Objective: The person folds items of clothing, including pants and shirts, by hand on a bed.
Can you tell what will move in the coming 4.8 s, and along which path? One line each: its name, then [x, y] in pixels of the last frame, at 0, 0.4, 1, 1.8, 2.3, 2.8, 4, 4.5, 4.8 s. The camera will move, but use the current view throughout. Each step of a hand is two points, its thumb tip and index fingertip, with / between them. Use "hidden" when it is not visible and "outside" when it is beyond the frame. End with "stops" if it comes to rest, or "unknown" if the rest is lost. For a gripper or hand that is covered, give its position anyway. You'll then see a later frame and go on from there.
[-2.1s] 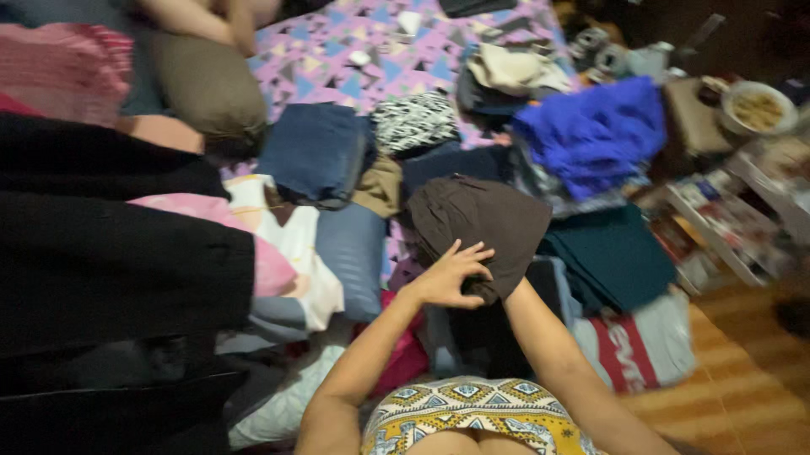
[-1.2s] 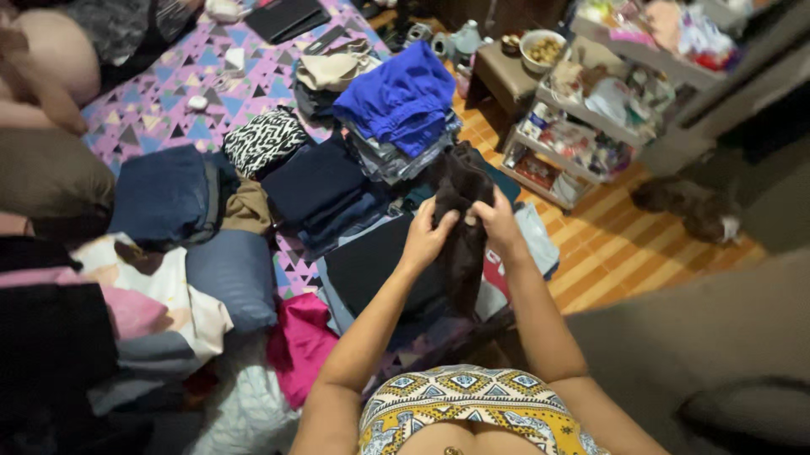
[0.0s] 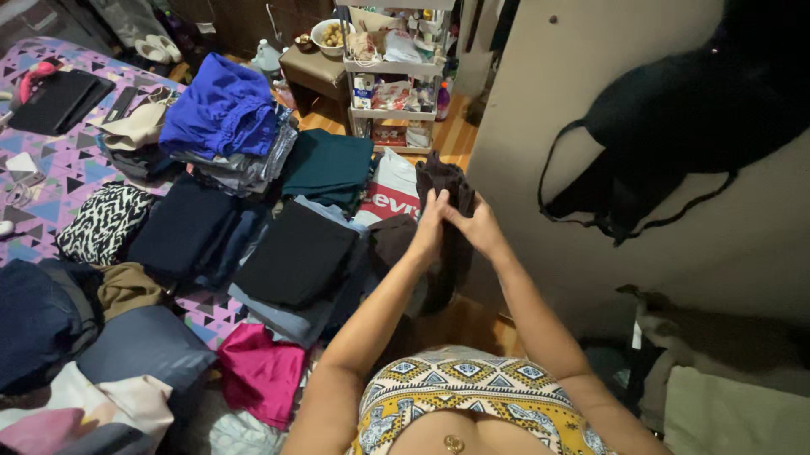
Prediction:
dark brown pants: [437, 234] [452, 222] [452, 225] [448, 230] [444, 212] [438, 220] [418, 212] [411, 195] [408, 186]
left hand: [440, 193]/[444, 185] [388, 157]/[385, 149] [369, 176]/[356, 175] [441, 185]/[431, 165] [424, 170]/[416, 150] [402, 164]/[394, 145] [367, 159]/[361, 140] [323, 153]/[318, 140] [317, 142]/[311, 129]
right hand: [445, 208]/[454, 192] [533, 163]/[548, 153] [523, 174]/[526, 156] [461, 201]/[452, 185] [463, 224]/[454, 223] [480, 216]/[476, 219] [470, 219]/[466, 215] [496, 189]/[501, 180] [493, 185]/[497, 166]

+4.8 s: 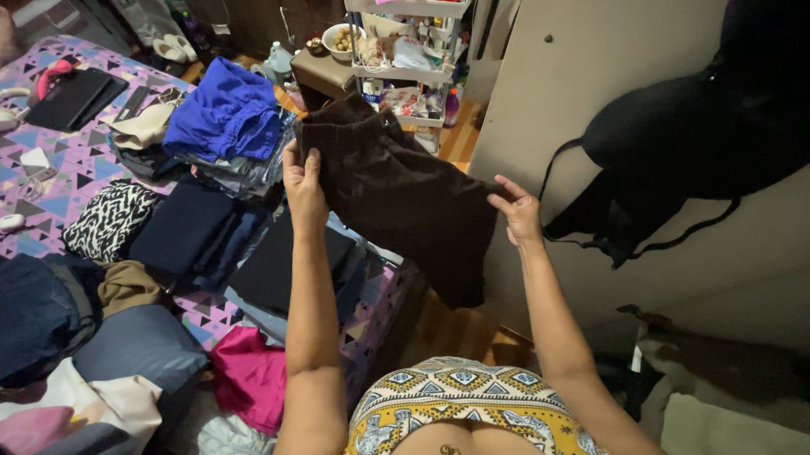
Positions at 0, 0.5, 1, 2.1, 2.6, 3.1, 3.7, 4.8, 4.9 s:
dark brown pants: [405, 196] [386, 198] [413, 266] [418, 178] [392, 169] [315, 205] [262, 235] [179, 184] [173, 191]
left hand: [315, 150]/[309, 137] [298, 159]/[323, 147] [370, 234]/[381, 224] [379, 142]/[375, 126] [348, 137]/[341, 121] [230, 182]/[207, 178] [180, 213]/[137, 218] [110, 180]/[13, 175] [92, 180]/outside
right hand: [490, 197]/[496, 179] [476, 213]/[470, 215] [470, 225]/[471, 228] [456, 111]/[457, 110] [435, 100]/[433, 94] [333, 110]/[341, 92] [226, 157]/[222, 138] [179, 89]/[178, 36] [166, 83]/[162, 23]

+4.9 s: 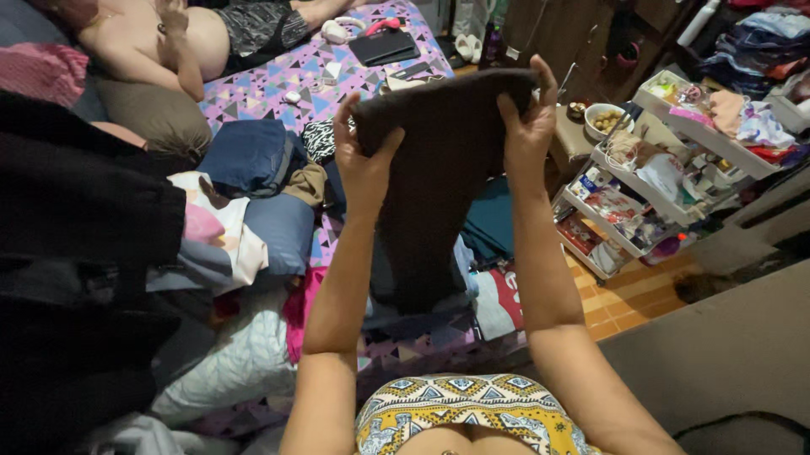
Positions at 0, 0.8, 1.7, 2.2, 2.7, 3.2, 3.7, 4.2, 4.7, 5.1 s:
dark brown pants: [433, 171] [422, 246] [427, 270] [421, 268] [436, 263] stops
blue denim jeans: [244, 157] [244, 157] [244, 157] [244, 157] [244, 157] [264, 156] [341, 155] [508, 204] [606, 314] [602, 368]
left hand: [401, 132]/[356, 93] [384, 217]/[380, 210] [429, 279]/[418, 253] [419, 272]/[397, 249] [321, 204]/[303, 192] [287, 192]/[278, 183] [365, 182]/[365, 174] [479, 195]/[503, 203] [574, 304]/[590, 282] [552, 358]/[567, 319]
right hand: [496, 98]/[533, 57] [450, 186]/[449, 170] [423, 269]/[428, 247] [422, 260]/[431, 236] [344, 223]/[338, 205] [333, 221]/[327, 210] [368, 161]/[342, 169] [540, 215]/[520, 207] [587, 307]/[611, 289] [621, 365]/[622, 340]

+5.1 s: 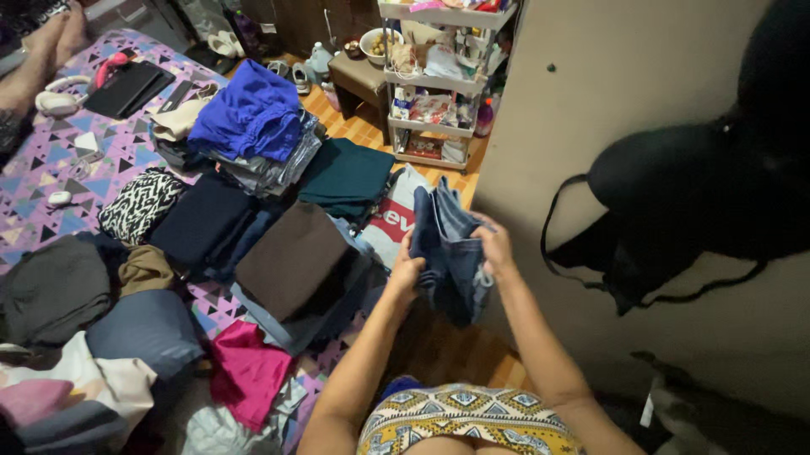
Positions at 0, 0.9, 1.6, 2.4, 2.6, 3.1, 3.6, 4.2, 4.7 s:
blue denim jeans: [449, 253] [461, 292] [469, 302] [443, 306] [439, 299] [441, 275] [433, 291] [347, 315] [293, 306]
left hand: [427, 267]/[421, 228] [457, 253]/[447, 222] [455, 256]/[445, 238] [411, 273]/[416, 256] [377, 219]/[381, 204] [394, 194]/[386, 192] [438, 221]/[434, 224] [302, 241]/[303, 244] [243, 291]/[233, 284]
right hand: [473, 235]/[465, 216] [489, 256]/[471, 236] [496, 234]/[497, 228] [509, 224]/[519, 217] [521, 256]/[521, 241] [545, 258]/[537, 243] [460, 275]/[471, 244] [419, 237]/[416, 226] [334, 248]/[316, 244]

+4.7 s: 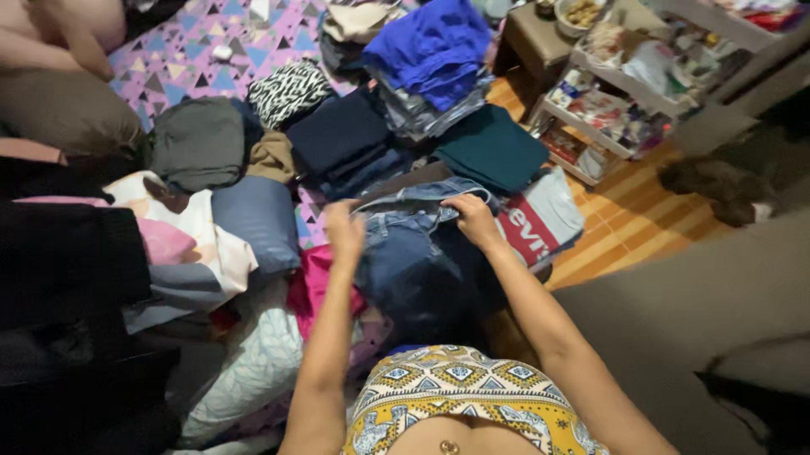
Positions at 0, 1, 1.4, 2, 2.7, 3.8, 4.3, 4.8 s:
blue denim jeans: [418, 259] [423, 246] [421, 241] [418, 241] [424, 245] [423, 238] stops
left hand: [359, 216]/[354, 205] [413, 214]/[416, 214] [414, 207]/[417, 205] [417, 207]/[417, 196] [419, 211]/[423, 213] [435, 237]/[431, 232] stops
right hand: [458, 215]/[444, 204] [421, 216]/[421, 205] [421, 211]/[418, 198] [421, 204]/[416, 195] [427, 208]/[416, 189] [437, 223]/[443, 227] stops

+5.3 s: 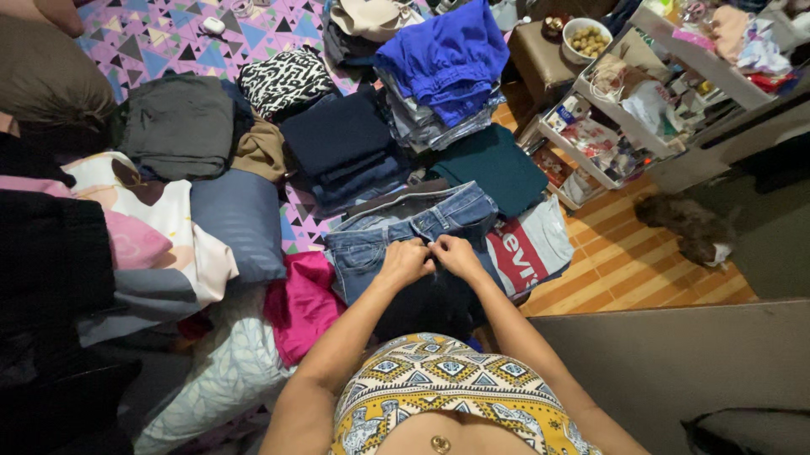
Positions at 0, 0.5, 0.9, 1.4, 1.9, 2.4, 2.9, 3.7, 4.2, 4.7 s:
blue denim jeans: [415, 259] [414, 257] [417, 256] [413, 263] [418, 265] [420, 281] [448, 301] [521, 381] [552, 375] [601, 391]
left hand: [432, 262]/[427, 257] [430, 253]/[425, 251] [430, 251]/[423, 251] [417, 228]/[410, 229] [374, 234]/[366, 219] [344, 237]/[340, 230] [398, 232]/[402, 236] [474, 243]/[488, 230] [521, 247]/[521, 250] [613, 371]/[616, 342]
right hand: [431, 244]/[438, 250] [431, 241]/[438, 246] [433, 265]/[444, 256] [429, 273]/[437, 262] [433, 212]/[425, 208] [472, 222]/[470, 208] [570, 259]/[577, 244] [667, 412]/[686, 418] [683, 415]/[677, 413] [640, 412]/[633, 389]

